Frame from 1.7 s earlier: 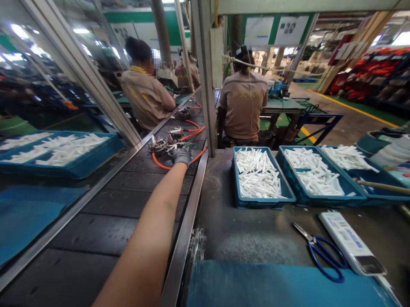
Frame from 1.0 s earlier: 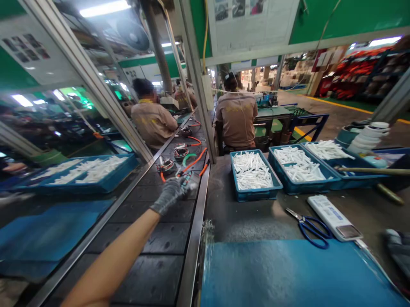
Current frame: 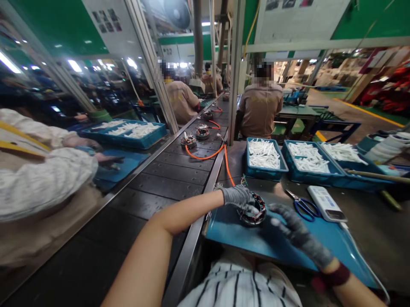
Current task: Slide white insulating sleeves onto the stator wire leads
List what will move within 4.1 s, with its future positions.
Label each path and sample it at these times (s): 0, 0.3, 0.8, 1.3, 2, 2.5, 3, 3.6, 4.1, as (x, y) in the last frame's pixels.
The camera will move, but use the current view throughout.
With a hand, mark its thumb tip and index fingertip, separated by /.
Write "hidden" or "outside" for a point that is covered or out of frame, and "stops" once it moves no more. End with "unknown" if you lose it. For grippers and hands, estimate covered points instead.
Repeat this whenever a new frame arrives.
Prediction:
stator with orange cable: (252, 210) (248, 213) (249, 214) (248, 215) (248, 212) (248, 211) (246, 209) (244, 199) (243, 193)
left hand: (256, 215)/(246, 207) (254, 203)/(246, 205) unknown
right hand: (277, 219)/(272, 208) (253, 225)/(244, 215) (258, 213)/(252, 207) (245, 207)/(238, 202) (257, 200)/(249, 198) (249, 201)/(244, 198) (252, 205)/(246, 203) (256, 209)/(256, 195) (245, 206)/(239, 201)

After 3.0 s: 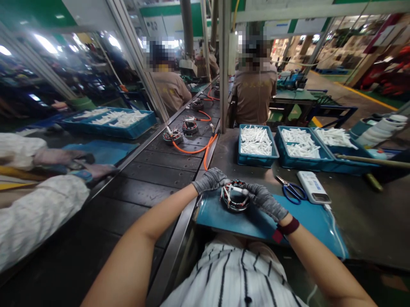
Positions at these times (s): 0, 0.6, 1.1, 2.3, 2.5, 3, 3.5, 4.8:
stator with orange cable: (236, 195) (234, 186) (233, 180) stops
white insulating sleeve: hidden hidden hidden (258, 182) (258, 188) (252, 189) (247, 190) (247, 191)
left hand: (228, 183)/(221, 183) (227, 195)/(229, 189) (233, 192)/(235, 187) (241, 186)/(238, 181) (241, 186)/(237, 182) (239, 186)/(237, 183) (235, 186)/(236, 179) (237, 187)/(238, 185)
right hand: (240, 191)/(235, 189) (245, 195)/(246, 182) (234, 193)/(228, 187) (261, 181)/(260, 180) (262, 189)/(262, 188) (253, 189)/(247, 188) (243, 187)/(239, 185) (248, 144)/(248, 146)

